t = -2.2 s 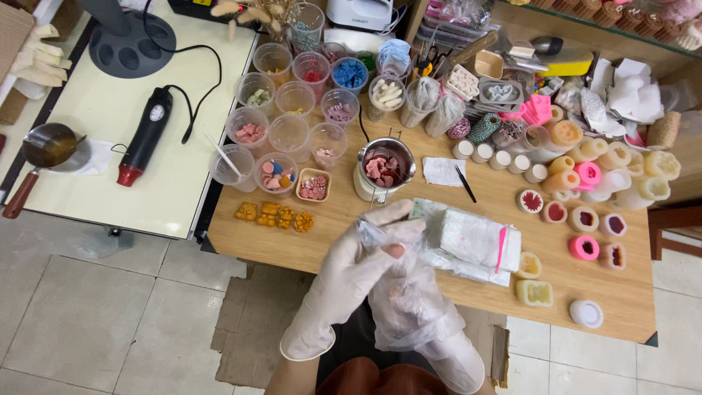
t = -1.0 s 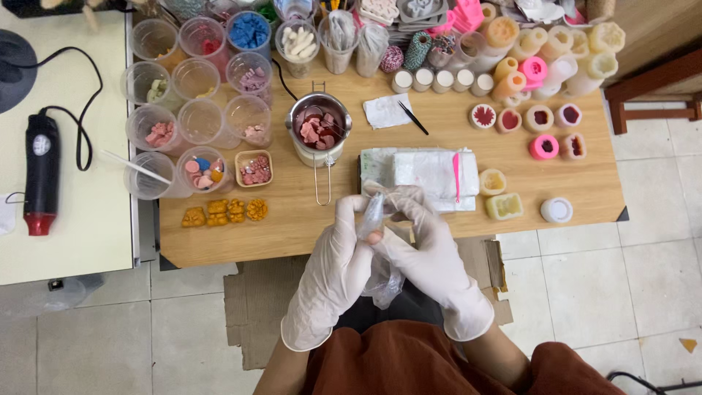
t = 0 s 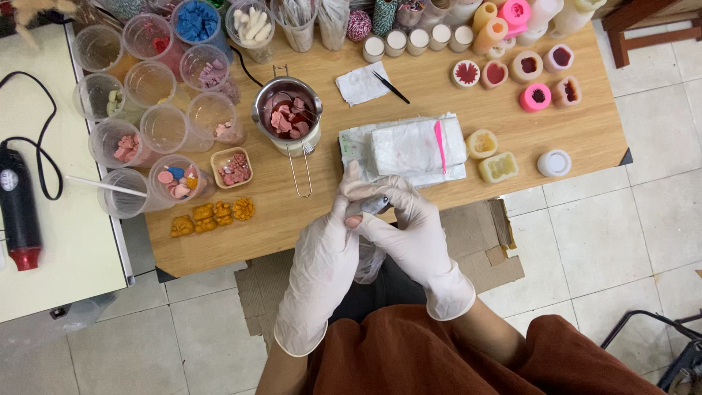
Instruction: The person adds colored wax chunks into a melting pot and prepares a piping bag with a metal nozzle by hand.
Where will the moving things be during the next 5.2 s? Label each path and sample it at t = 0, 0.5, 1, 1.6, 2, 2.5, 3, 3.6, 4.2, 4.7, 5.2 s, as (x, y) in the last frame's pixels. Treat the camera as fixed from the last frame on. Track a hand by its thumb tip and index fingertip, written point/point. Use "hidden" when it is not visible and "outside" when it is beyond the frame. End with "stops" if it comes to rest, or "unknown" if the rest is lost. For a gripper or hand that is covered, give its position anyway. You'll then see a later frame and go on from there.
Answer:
clear piping bag with metal nozzle: (369, 236) (371, 222) (372, 236) (384, 251) (388, 269) (390, 273) (391, 283) (391, 296) (372, 293) (353, 283) (346, 285)
left hand: (354, 222)/(347, 179) (374, 223)/(361, 209) (377, 237)/(370, 218) (393, 266)/(378, 213) (380, 255)/(373, 237) (387, 269)/(387, 254) (383, 268)/(389, 248) (385, 295)/(389, 266) (385, 294)/(382, 281) (373, 299)/(344, 284) (361, 301)/(328, 288)
right hand: (350, 227)/(351, 194) (348, 234)/(363, 204) (360, 250)/(372, 209) (375, 251)/(389, 225) (385, 250)/(395, 217) (387, 245)/(389, 216) (376, 259)/(385, 228) (409, 256)/(407, 242) (412, 260)/(432, 253) (423, 281)/(463, 256) (417, 270)/(449, 242)

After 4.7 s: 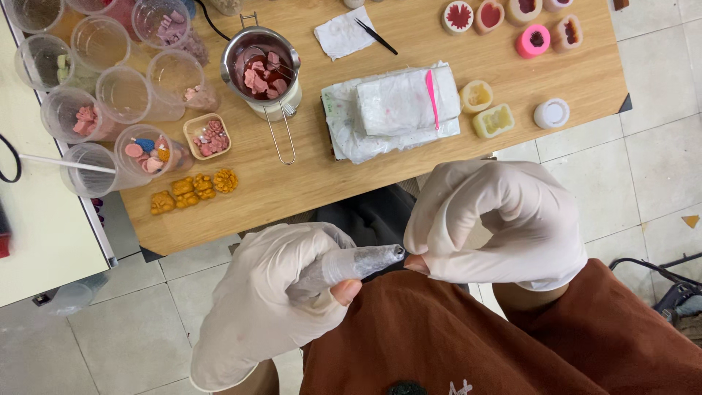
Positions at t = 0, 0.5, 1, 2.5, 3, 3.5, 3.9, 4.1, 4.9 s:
clear piping bag with metal nozzle: (340, 267) (333, 268) (326, 256) (342, 261) (341, 215) (329, 214) (324, 215) (335, 221) (358, 238)
left hand: (364, 280)/(332, 266) (351, 282)/(315, 270) (347, 281)/(316, 254) (368, 241)/(342, 232) (374, 256)/(356, 234) (367, 253)/(360, 230) (371, 251)/(362, 228) (370, 255)/(363, 227) (378, 262)/(366, 244)
right hand: (418, 263)/(463, 235) (412, 250)/(448, 219) (411, 244)/(454, 224) (376, 250)/(379, 228) (414, 244)/(420, 232) (406, 246)/(406, 236) (392, 242)/(412, 239) (390, 241)/(415, 241) (390, 243)/(408, 246)

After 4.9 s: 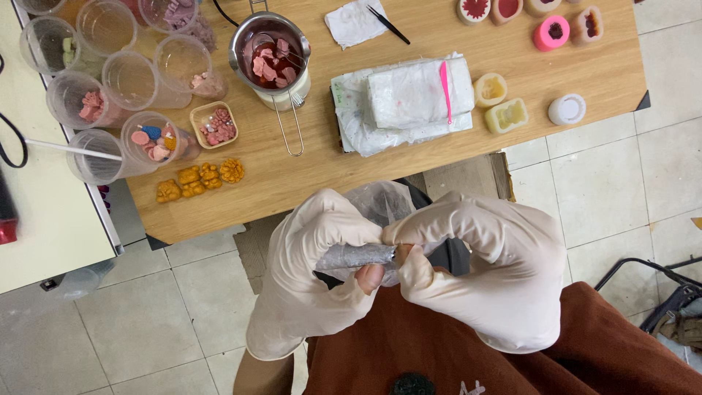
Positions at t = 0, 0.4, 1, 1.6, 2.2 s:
clear piping bag with metal nozzle: (364, 236) (384, 278) (376, 274) (391, 249) (389, 253)
left hand: (384, 261)/(373, 243) (379, 273)/(374, 249) (335, 218)/(339, 170) (383, 190)/(410, 189) (371, 174)/(402, 178)
right hand: (398, 242)/(417, 246) (400, 252)/(410, 253) (442, 247)/(432, 184) (412, 245)/(429, 145) (379, 222)/(382, 182)

